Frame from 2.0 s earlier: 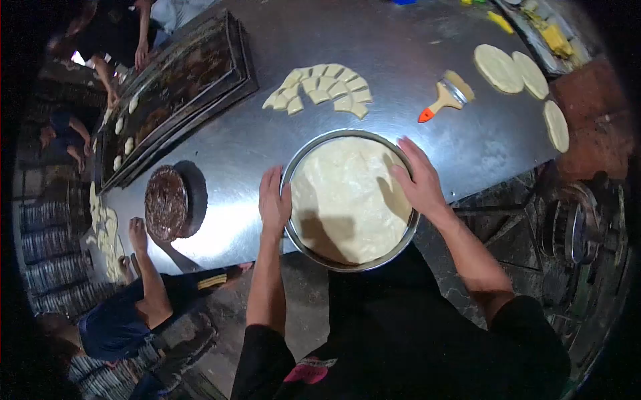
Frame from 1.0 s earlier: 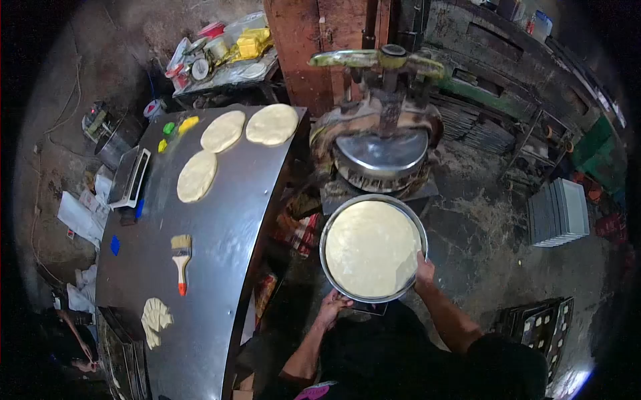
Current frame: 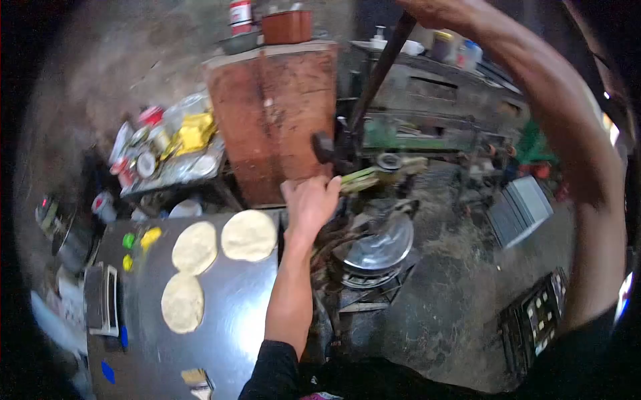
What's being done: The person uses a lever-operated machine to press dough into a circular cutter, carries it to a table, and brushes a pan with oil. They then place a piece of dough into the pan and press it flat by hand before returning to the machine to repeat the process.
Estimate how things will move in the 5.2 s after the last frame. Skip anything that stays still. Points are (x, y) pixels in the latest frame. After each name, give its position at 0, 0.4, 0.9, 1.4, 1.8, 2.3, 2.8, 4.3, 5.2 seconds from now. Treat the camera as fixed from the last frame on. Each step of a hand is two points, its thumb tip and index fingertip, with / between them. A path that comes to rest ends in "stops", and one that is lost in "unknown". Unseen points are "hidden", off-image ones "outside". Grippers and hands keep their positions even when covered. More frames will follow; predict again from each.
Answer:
round metal pan with handle: (371, 272) (371, 272) (371, 272) (371, 272) (371, 272) (371, 272) (371, 272) (432, 342) hidden
long metal press lever: (381, 72) (427, 236) (425, 261) (425, 279) (405, 274) (405, 267) (508, 237) hidden hidden
left hand: (340, 171)/(330, 174) (485, 311)/(483, 307) (471, 322)/(471, 318) (457, 211)/(453, 195) (456, 328)/(456, 326) (452, 325)/(453, 324) (504, 235)/(508, 228) (426, 306)/(426, 311) unknown
right hand: (418, 12)/(426, 10) (488, 344)/(495, 325) (478, 355)/(483, 342) (475, 354)/(480, 343) (450, 356)/(457, 347) (451, 351)/(457, 343) (587, 254)/(554, 288) (479, 373)/(464, 374) unknown

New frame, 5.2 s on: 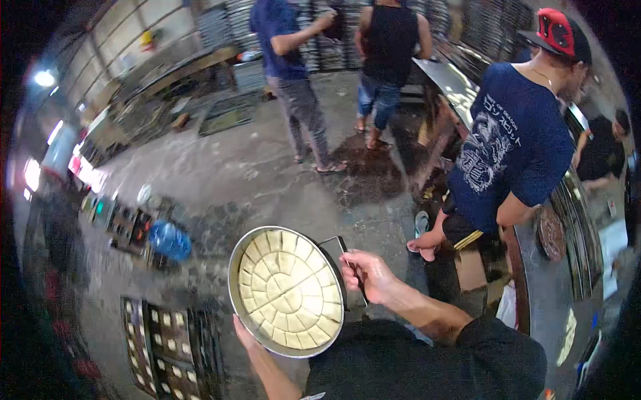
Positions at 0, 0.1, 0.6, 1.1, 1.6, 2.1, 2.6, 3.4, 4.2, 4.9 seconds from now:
round metal pan with handle: (286, 291) (289, 248) (400, 72) (430, 44) (464, 35) (502, 50) (524, 99) (523, 109) stops
flat round of dough: (290, 290) (293, 248) hidden hidden hidden hidden hidden hidden hidden hidden
left hand: (238, 312)/(251, 300) (246, 270)/(259, 262) (394, 115)/(394, 101) (427, 74)/(429, 68) (458, 54)/(461, 51) (502, 65)/(504, 64) (514, 106)/(516, 107) (502, 110)/(505, 112) (519, 115)/(521, 118) (521, 117)/(523, 120)
right hand: (348, 254)/(347, 261) (348, 211)/(344, 216) (397, 80)/(398, 80) (426, 49)/(428, 50) (454, 38)/(457, 40) (496, 54)/(496, 56) (509, 94)/(511, 97) (504, 101)/(505, 103) (508, 97)/(508, 96) (512, 93)/(513, 97)

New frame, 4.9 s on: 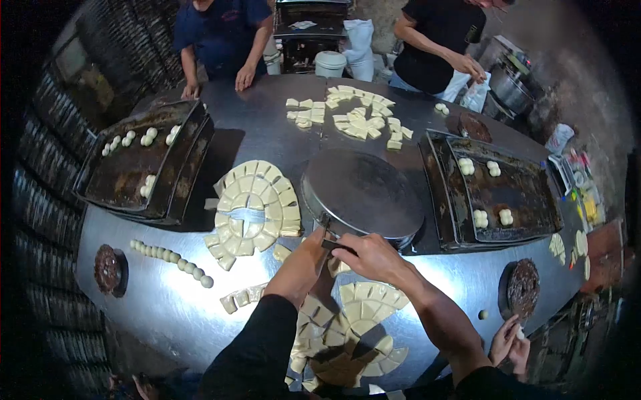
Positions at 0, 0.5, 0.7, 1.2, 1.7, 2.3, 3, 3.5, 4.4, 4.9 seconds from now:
round metal pan with handle: (363, 199) (333, 158) (338, 146) (341, 161) (365, 161) (363, 137) (425, 135) (440, 140) (472, 228) outside
flat round of dough: hidden (352, 196) (349, 189) (340, 196) (349, 193) (352, 188) (363, 188) (358, 184) (363, 187) (363, 187)
left hand: (357, 206)/(357, 198) (376, 193)/(377, 185) (383, 200)/(381, 199) (408, 189)/(413, 190) (417, 214)/(411, 197) (377, 235)/(376, 230) (366, 232)/(366, 227) (414, 172)/(407, 155) (347, 222)/(348, 206) (218, 331)/(218, 301)
right hand: (337, 253)/(342, 248) (362, 182)/(369, 182) (361, 155)/(374, 163) (364, 187)/(371, 193) (390, 182)/(393, 187) (370, 167)/(379, 163) (443, 156)/(443, 159) (462, 182)/(458, 186) (468, 335)/(477, 322) outside

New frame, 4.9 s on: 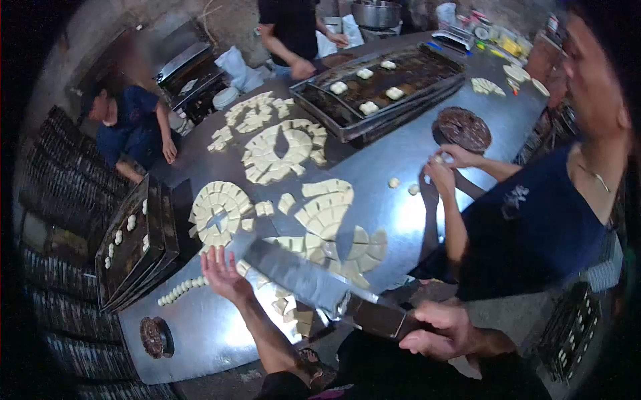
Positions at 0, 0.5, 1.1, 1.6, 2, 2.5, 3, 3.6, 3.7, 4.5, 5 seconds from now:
round metal pan with handle: (306, 282) (467, 340) (568, 249) (554, 152) (525, 130) (517, 118) (519, 108) (523, 108) (522, 107) (519, 105) (513, 99)
wooden brush with orange tip: hidden hidden (514, 89) (514, 89) (514, 89) (522, 78) (524, 103) (516, 95) (527, 108) (530, 98) (534, 96)
left hand: (207, 265)/(204, 252) (459, 362)/(477, 342) (529, 232)/(524, 232) (549, 152)/(540, 143) (533, 132)/(520, 125) (519, 114)/(512, 111) (512, 97)/(509, 97) (516, 95)/(513, 95) (515, 94)/(512, 94) (512, 92)/(509, 92) (516, 75)/(514, 73)
right hand: (402, 345)/(404, 330) (529, 346)/(525, 342) (598, 247)/(594, 250) (589, 150)/(589, 152) (534, 106)/(533, 103) (525, 80)/(523, 79) (527, 98)/(527, 100) (521, 91)/(520, 92) (530, 99)/(529, 101) (539, 95)/(538, 93) (536, 87)/(534, 86)

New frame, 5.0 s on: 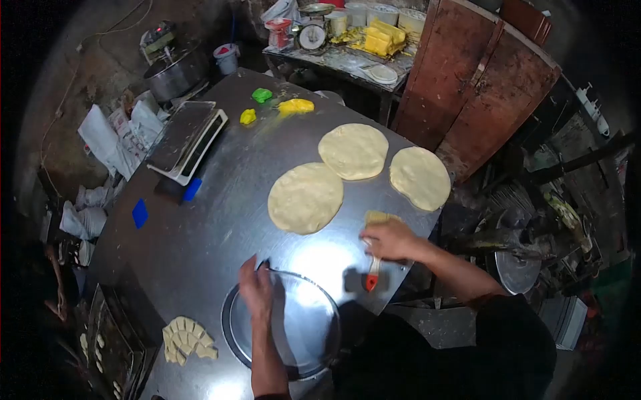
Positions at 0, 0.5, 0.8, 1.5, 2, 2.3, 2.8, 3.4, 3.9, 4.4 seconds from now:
round metal pan with handle: (281, 325) (281, 325) (281, 325) (281, 325) (281, 325) (281, 325) (281, 325) (307, 357) (321, 358) (329, 349)
flat round of dough: (420, 178) (422, 181) (423, 172) (351, 253) (282, 325) (279, 327) (286, 335) (311, 347) (321, 348) (328, 342)
left hand: (264, 268)/(256, 259) (415, 152)/(413, 145) (418, 141)/(416, 133) (321, 261)/(322, 238) (258, 325)/(258, 316) (249, 329)/(237, 317) (279, 347)/(261, 332) (302, 354)/(284, 337) (310, 351)/(298, 335) (321, 343)/(306, 324)
right hand: (375, 241)/(371, 231) (441, 166)/(446, 162) (448, 155)/(447, 155) (384, 258)/(379, 226) (287, 314)/(287, 304) (278, 308)/(282, 292) (259, 333)/(258, 311) (305, 339)/(304, 316) (311, 338)/(316, 315) (329, 330)/(328, 308)

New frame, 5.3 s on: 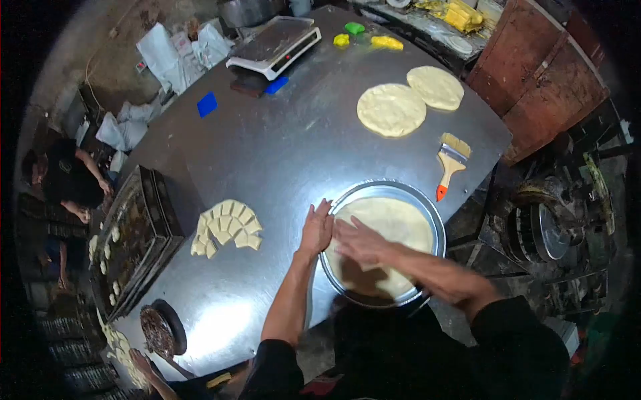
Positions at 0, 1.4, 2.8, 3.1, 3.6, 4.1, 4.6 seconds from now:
round metal pan with handle: (382, 244) (359, 250) (368, 240) (375, 241) (370, 242) stops
flat round of dough: (381, 245) (359, 251) (367, 241) (373, 242) (369, 244) stops
left hand: (331, 217)/(330, 203) (302, 235)/(300, 223) (298, 221)/(288, 206) (318, 225)/(315, 214) (316, 221)/(315, 213) (354, 223)/(346, 201) (310, 243)/(303, 228)
right hand: (343, 248)/(338, 222) (321, 277)/(309, 256) (334, 251)/(332, 232) (342, 233)/(343, 205) (325, 251)/(320, 225) (360, 220)/(357, 196) (373, 218)/(374, 195)

